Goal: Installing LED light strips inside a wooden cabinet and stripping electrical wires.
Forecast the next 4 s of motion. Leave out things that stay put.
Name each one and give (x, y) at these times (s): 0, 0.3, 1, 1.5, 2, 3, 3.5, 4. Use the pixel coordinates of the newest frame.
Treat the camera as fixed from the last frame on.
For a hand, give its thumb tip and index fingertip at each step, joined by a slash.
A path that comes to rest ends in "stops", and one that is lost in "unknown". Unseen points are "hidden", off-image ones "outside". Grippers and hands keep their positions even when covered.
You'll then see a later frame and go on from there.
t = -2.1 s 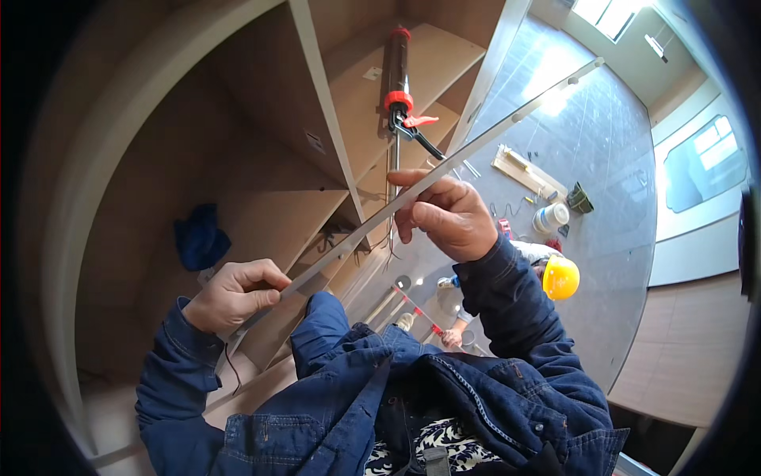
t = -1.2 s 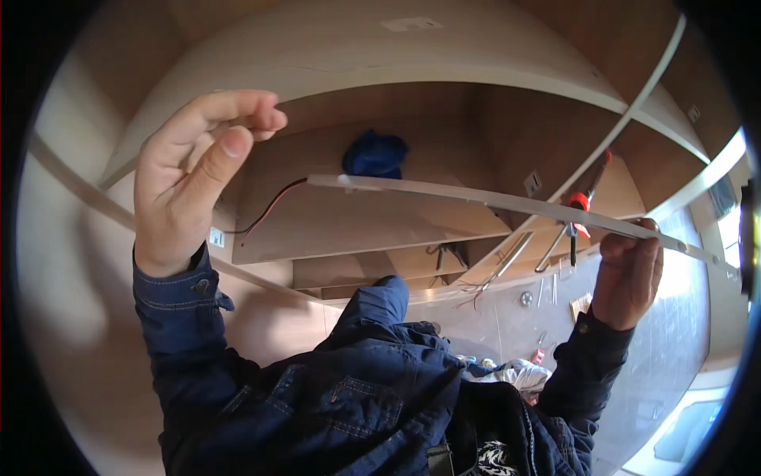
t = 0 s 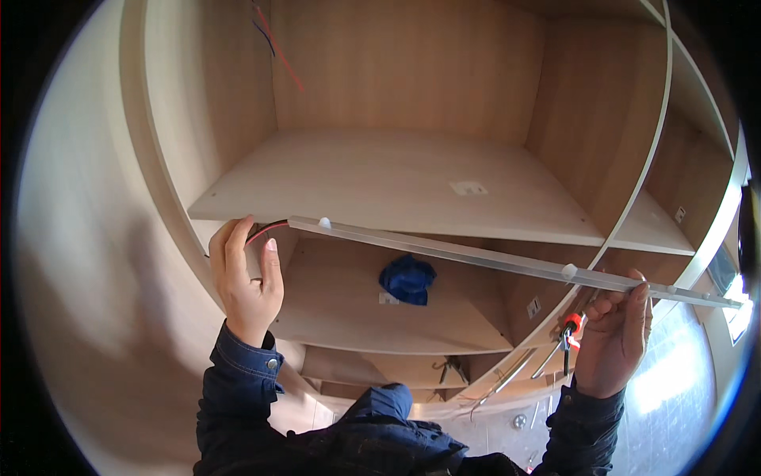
long LED light strip with wire leads: (553, 271) (546, 245) (470, 140) (446, 67) (459, 44) (433, 65) stops
red and blue power wires: (269, 42) (269, 42) (269, 42) (269, 42) (269, 42) (261, 17) (242, 59) (240, 45)
left hand: (268, 242)/(256, 216) (250, 225)/(235, 201) (208, 250)/(215, 247) (195, 254)/(201, 248) (193, 245)/(195, 235) outside/(253, 11) (242, 38)/(248, 48) (248, 16)/(256, 20)
right hand: (648, 288)/(631, 264) (646, 267)/(624, 242) (449, 156)/(428, 164) (424, 77)/(409, 95) (447, 44)/(434, 52) (453, 55)/(437, 63) stops

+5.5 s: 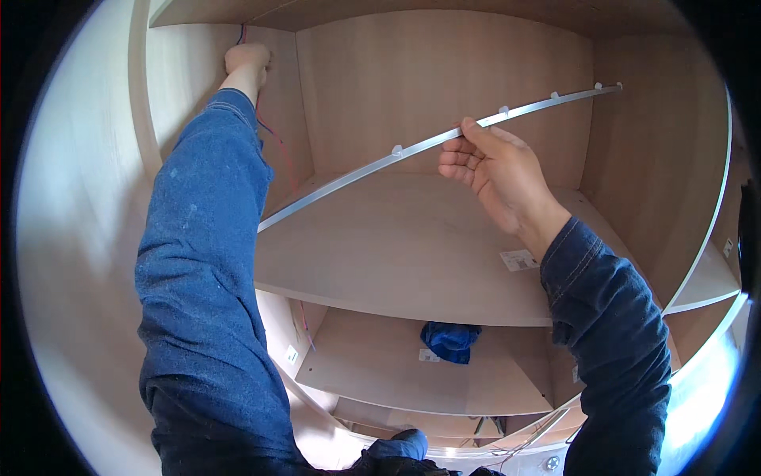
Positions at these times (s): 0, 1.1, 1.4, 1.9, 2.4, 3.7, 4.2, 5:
long LED light strip with wire leads: (452, 134) (453, 138) (447, 136) (442, 128) (452, 106) (451, 53) (436, 69) (437, 51)
red and blue power wires: (258, 107) (247, 106) (244, 106) (274, 97) stops
left hand: (248, 53)/(245, 60) (252, 39)/(245, 52) (240, 56)/(238, 59) (204, 105)/(213, 88) (316, 221)/(335, 222) (263, 99)/(273, 98) (270, 113)/(280, 110) (275, 99)/(286, 97)
right hand: (470, 125)/(454, 133) (471, 128)/(456, 137) (466, 125)/(450, 135) (479, 112)/(460, 121) (485, 96)/(464, 102) (455, 107)/(445, 111) (551, 83)/(541, 84) (554, 52)/(545, 53)

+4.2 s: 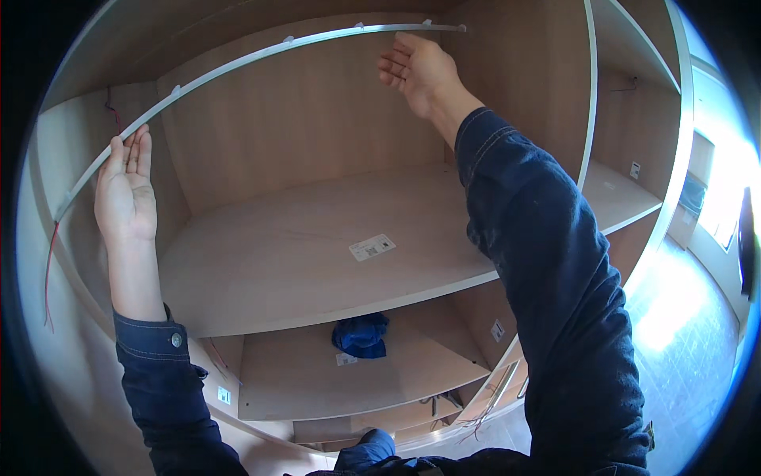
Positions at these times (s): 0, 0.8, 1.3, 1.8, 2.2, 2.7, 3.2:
long LED light strip with wire leads: (274, 50) (276, 33) (278, 21) (280, 17) (278, 14) (269, 19) (277, 20)
left hand: (116, 141)/(126, 136) (121, 124)/(132, 120) (124, 116)/(135, 113) (127, 114)/(137, 109) (127, 113)/(137, 109) (134, 99)/(141, 97) (147, 77)/(153, 78)
right hand: (402, 42)/(392, 47) (405, 14)/(397, 17) (420, 5)/(412, 9) (429, 1)/(422, 5) outside outside (417, 9)/(410, 10)

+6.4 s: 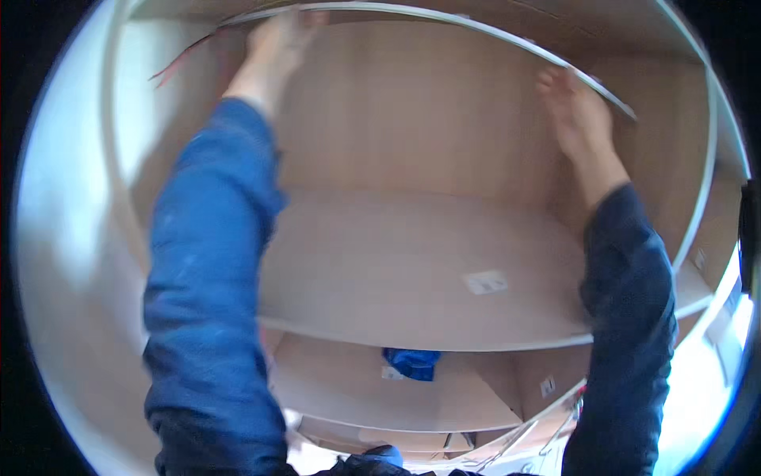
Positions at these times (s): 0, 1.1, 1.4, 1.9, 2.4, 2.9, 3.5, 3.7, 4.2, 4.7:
long LED light strip with wire leads: (446, 17) outside outside outside stops
left hand: (296, 15)/(297, 14) (268, 16)/(274, 16) (270, 15)/(275, 14) stops
right hand: (569, 69)/(557, 66) (544, 32)/(537, 34) (540, 29)/(533, 31) (541, 27)/(535, 30) (542, 31)/(536, 33) (538, 30)/(534, 32) (535, 31)/(533, 33) stops

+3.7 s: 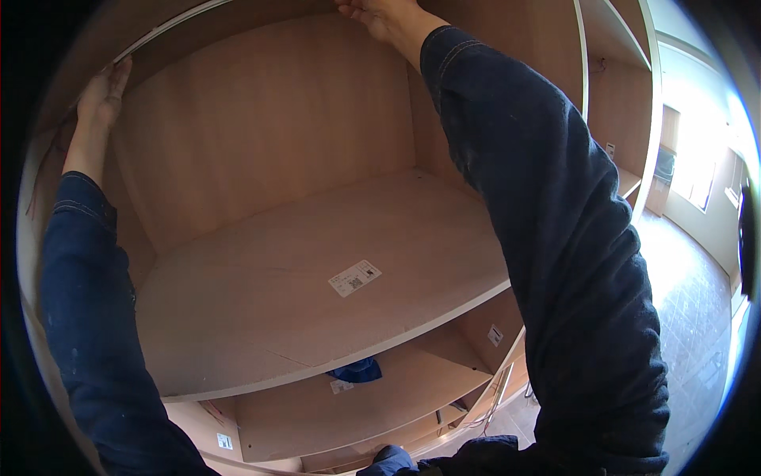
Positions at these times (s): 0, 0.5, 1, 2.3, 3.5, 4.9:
long LED light strip with wire leads: (204, 7) (203, 7) (202, 10) outside outside outside
left hand: (112, 62)/(115, 58) (112, 59)/(112, 56) (112, 61)/(113, 57) (116, 55)/(115, 59) (117, 58)/(121, 56) (122, 76)/(113, 72)

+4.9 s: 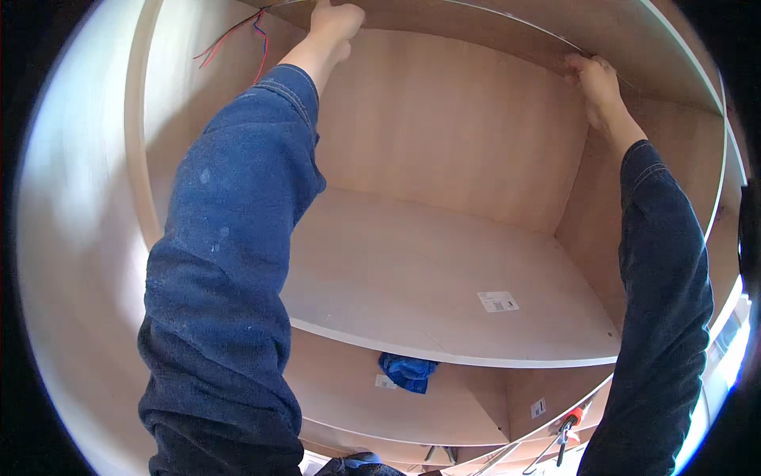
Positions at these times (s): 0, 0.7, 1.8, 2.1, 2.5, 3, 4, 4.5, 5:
long LED light strip with wire leads: (482, 10) (462, 3) outside (508, 13) (487, 12) (507, 19) hidden hidden hidden
left hand: (346, 15)/(333, 5) (355, 17)/(336, 6) (337, 18)/(336, 17) (355, 14)/(332, 6) (313, 23)/(296, 16) (305, 27)/(288, 12) unknown
right hand: (570, 59)/(567, 64) (563, 63)/(563, 64) (589, 76)/(596, 79) (613, 88)/(611, 83) (603, 86)/(602, 82) (603, 83)/(601, 79) (548, 250)/(546, 237) (423, 380)/(429, 360) (429, 375)/(436, 353)

